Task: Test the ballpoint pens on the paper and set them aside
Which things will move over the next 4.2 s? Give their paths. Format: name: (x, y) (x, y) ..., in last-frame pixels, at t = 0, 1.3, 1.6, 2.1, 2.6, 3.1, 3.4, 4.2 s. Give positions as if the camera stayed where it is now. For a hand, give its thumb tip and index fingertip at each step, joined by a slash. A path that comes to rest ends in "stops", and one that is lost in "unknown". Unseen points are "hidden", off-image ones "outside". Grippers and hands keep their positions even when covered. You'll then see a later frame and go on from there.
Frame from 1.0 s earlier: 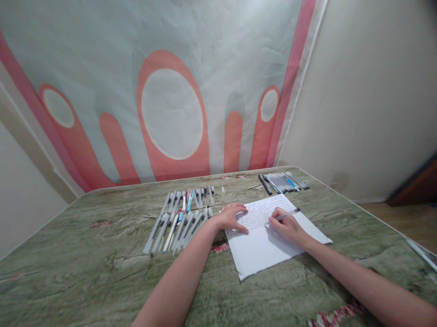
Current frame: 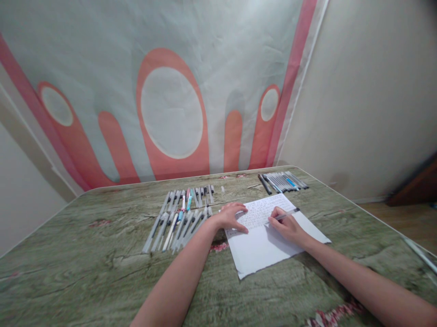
gray ballpoint pen with black end: (281, 217) (250, 190) (252, 189) (250, 191) (251, 187) (244, 188) stops
left hand: (248, 233)/(249, 212) (235, 209)/(236, 203) (218, 192)/(219, 192) (220, 191)/(222, 191) (229, 190)/(230, 192) (227, 191)/(224, 188) stops
right hand: (271, 219)/(274, 222) (244, 185)/(240, 188) (244, 185)/(240, 188) (243, 185)/(240, 188) (243, 186)/(241, 188) (246, 187)/(243, 186) (244, 189)/(240, 189) (243, 190)/(239, 189)

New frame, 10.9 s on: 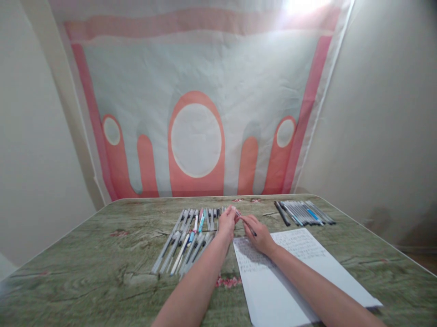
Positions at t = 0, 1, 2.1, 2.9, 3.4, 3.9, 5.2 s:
gray ballpoint pen with black end: (247, 224) hidden hidden (230, 207) (200, 208) (206, 207) (243, 226)
left hand: (237, 208)/(236, 207) (228, 219)/(230, 218) (234, 225)/(232, 222) (235, 213)/(235, 214) (204, 205)/(205, 207) (211, 205)/(212, 206) (248, 223)/(252, 228)
right hand: (247, 226)/(241, 219) (270, 218)/(272, 216) (265, 219)/(264, 217) (237, 218)/(235, 221) (241, 221)/(238, 222) (242, 220)/(239, 220) (274, 221)/(270, 220)

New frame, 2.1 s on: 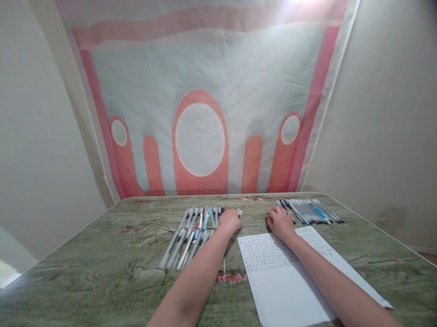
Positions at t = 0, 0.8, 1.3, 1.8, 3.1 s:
gray ballpoint pen with black end: hidden (234, 206) (204, 206) (210, 205) (247, 224)
left hand: (238, 223)/(236, 220) (239, 212)/(239, 212) (208, 204)/(209, 205) (215, 203)/(216, 204) (252, 221)/(256, 226)
right hand: (269, 218)/(268, 215) (241, 216)/(239, 219) (245, 219)/(242, 220) (246, 218)/(243, 218) (279, 219)/(275, 219)

